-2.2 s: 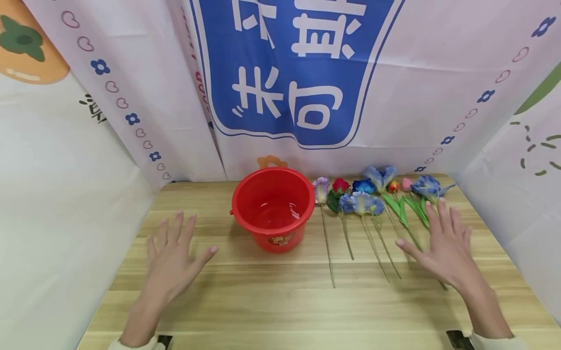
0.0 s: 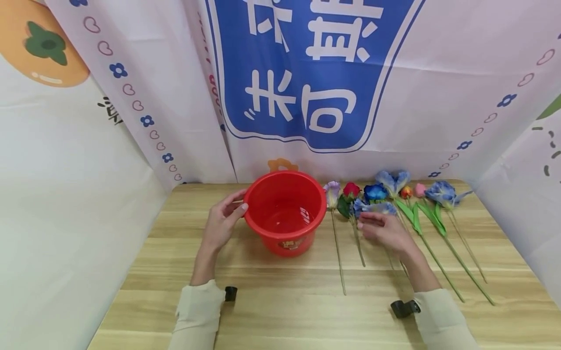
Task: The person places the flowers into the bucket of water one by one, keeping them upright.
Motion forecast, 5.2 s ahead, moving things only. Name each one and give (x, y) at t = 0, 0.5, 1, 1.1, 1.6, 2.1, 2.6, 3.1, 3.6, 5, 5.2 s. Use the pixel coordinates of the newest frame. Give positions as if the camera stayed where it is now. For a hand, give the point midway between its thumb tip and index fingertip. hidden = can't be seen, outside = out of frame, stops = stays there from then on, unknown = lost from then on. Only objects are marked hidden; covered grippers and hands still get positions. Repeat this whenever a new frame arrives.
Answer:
red rose: (350, 203) (350, 203) (351, 205) (351, 204) (350, 201) (353, 190) (357, 179) (356, 164) (340, 145) (282, 156) (274, 161)
right hand: (351, 219) (347, 219) (345, 223) (346, 223) (345, 221) (346, 210) (347, 202) (344, 189) (327, 171) (276, 178) (270, 182)

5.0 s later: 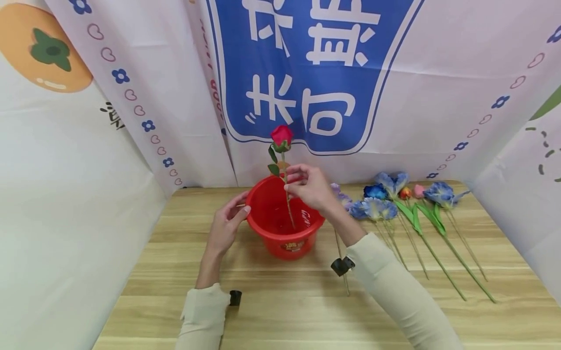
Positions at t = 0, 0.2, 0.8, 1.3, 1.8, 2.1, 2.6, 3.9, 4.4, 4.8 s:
red rose: (283, 158) (276, 163) (267, 179) stops
right hand: (277, 180) (271, 184) (269, 198) (274, 193) (306, 184) (334, 187) (376, 196) (382, 211) (382, 217) (381, 220)

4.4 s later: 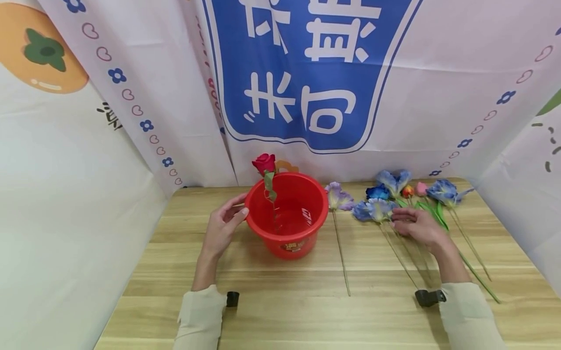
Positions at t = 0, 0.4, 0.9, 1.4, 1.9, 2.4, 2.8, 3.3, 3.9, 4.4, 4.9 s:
blue rose: (378, 193) (377, 195) (380, 196) (391, 186) (394, 176) (401, 168) (394, 164) (376, 151) (361, 130) (349, 117) (338, 107)
right hand: (383, 216) (382, 219) (384, 222) (388, 212) (390, 204) (390, 201) (384, 198) (364, 183) (344, 165) (332, 151) (317, 143)

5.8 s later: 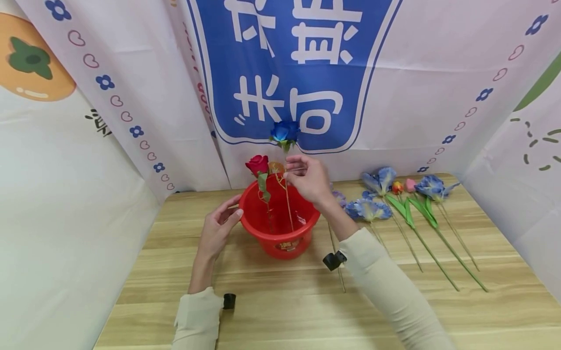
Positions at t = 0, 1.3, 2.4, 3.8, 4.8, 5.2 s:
blue rose: (285, 139) (279, 164) stops
yellow-red tulip: (407, 215) (407, 215) (407, 215) (407, 215) (409, 213) (409, 201)
right hand: (277, 168) (295, 181) (389, 196) (405, 223) (408, 224) (405, 214)

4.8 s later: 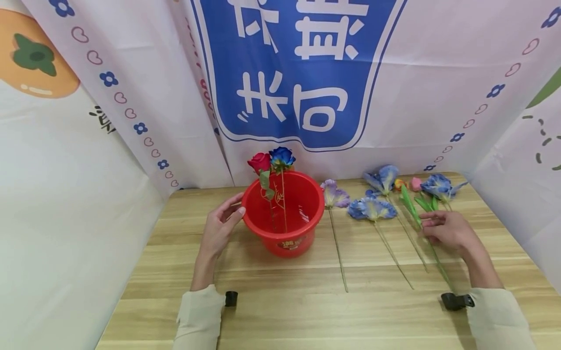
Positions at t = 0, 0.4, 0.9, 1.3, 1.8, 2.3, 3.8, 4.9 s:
yellow-red tulip: (415, 214) (415, 201) (419, 189) (408, 178) (382, 160) (360, 150) (306, 153) (292, 182)
right hand: (413, 224) (411, 214) (409, 202) (398, 192) (371, 177) (349, 166) (297, 169) (297, 174)

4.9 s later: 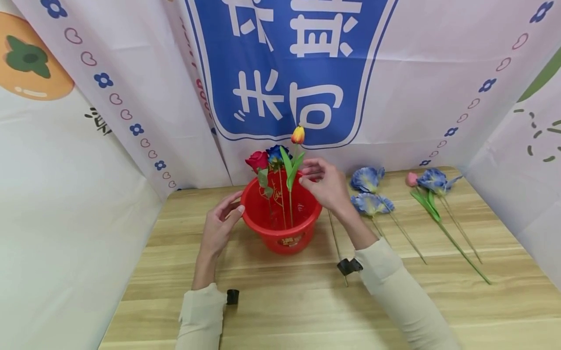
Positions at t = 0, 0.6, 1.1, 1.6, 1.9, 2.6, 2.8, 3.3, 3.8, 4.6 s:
light purple iris: (329, 196) (329, 196) (329, 196) (329, 196) (329, 196) (329, 196) (329, 196) (329, 196) (329, 197) (334, 185)
right hand: (294, 171) (328, 176) (357, 181) (375, 185) (371, 192) (339, 198) (331, 202) (325, 209) (325, 217) (328, 209)

